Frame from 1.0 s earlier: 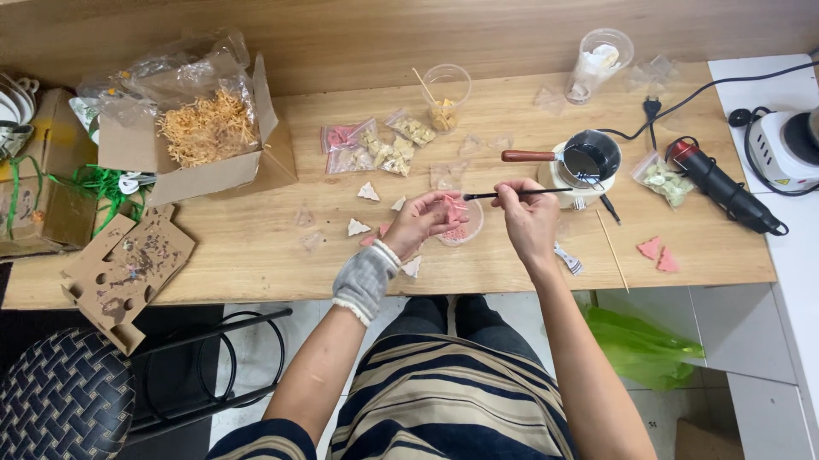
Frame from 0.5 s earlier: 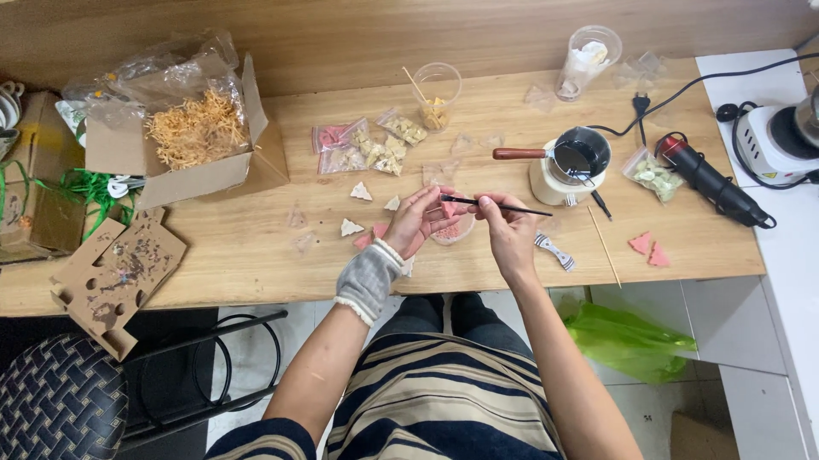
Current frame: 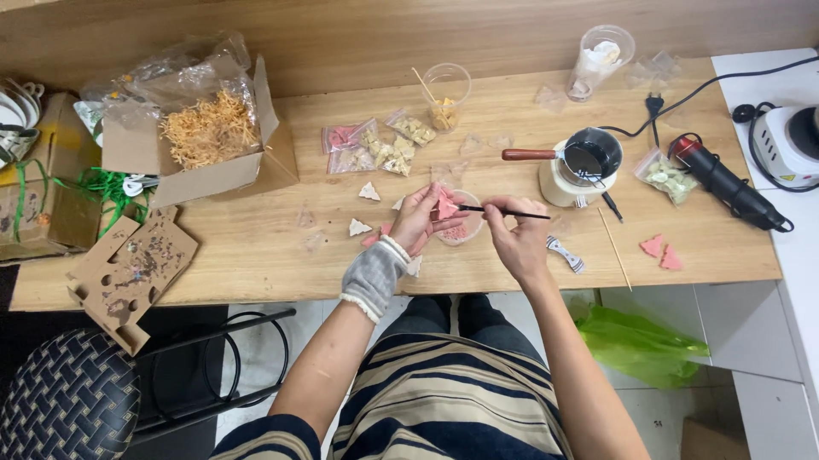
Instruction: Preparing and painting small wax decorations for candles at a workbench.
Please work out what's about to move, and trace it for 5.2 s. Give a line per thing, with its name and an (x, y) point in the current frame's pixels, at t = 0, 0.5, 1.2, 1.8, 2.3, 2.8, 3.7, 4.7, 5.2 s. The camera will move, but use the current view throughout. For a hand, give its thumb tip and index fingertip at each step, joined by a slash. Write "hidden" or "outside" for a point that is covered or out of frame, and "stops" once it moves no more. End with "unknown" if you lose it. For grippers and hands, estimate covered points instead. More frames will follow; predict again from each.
pink wax tree: (445, 206) (438, 198) (444, 194) (451, 203) (441, 194) (447, 203) (445, 209) (428, 202) (440, 200)
thin black paintbrush: (503, 212) (502, 212) (510, 202) (507, 195) (503, 189) (493, 193) (505, 199) (523, 210) (519, 213)
left hand: (432, 183)/(450, 193) (427, 171)/(446, 191) (440, 168)/(450, 193) (454, 176)/(452, 204) (440, 161)/(456, 186) (434, 155)/(469, 195) (445, 160)/(472, 200) (423, 150)/(460, 193) (440, 171)/(465, 183)
right hand: (488, 204)/(484, 203) (488, 207)/(485, 206) (494, 198)/(492, 197) (493, 189)/(489, 193) (491, 183)/(489, 184) (476, 196)/(471, 190) (496, 198)/(491, 194) (507, 210)/(501, 205) (505, 205)/(497, 204)

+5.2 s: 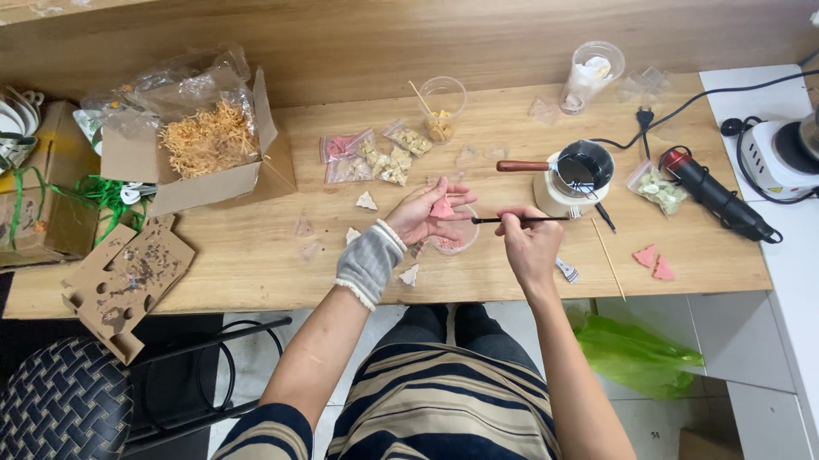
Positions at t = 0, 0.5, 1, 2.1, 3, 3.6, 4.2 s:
pink wax tree: (442, 207) (434, 207) (434, 216) (509, 266) hidden hidden hidden
thin black paintbrush: (520, 220) (499, 205) (516, 190) (533, 262) outside outside outside
left hand: (442, 178)/(466, 190) (435, 177)/(459, 180) (426, 185)/(448, 183) (515, 196)/(510, 200) outside outside/(804, 39) outside/(809, 41)
right hand: (505, 212)/(498, 211) (489, 203)/(481, 183) (518, 195)/(506, 186) (523, 290)/(524, 258) outside outside outside

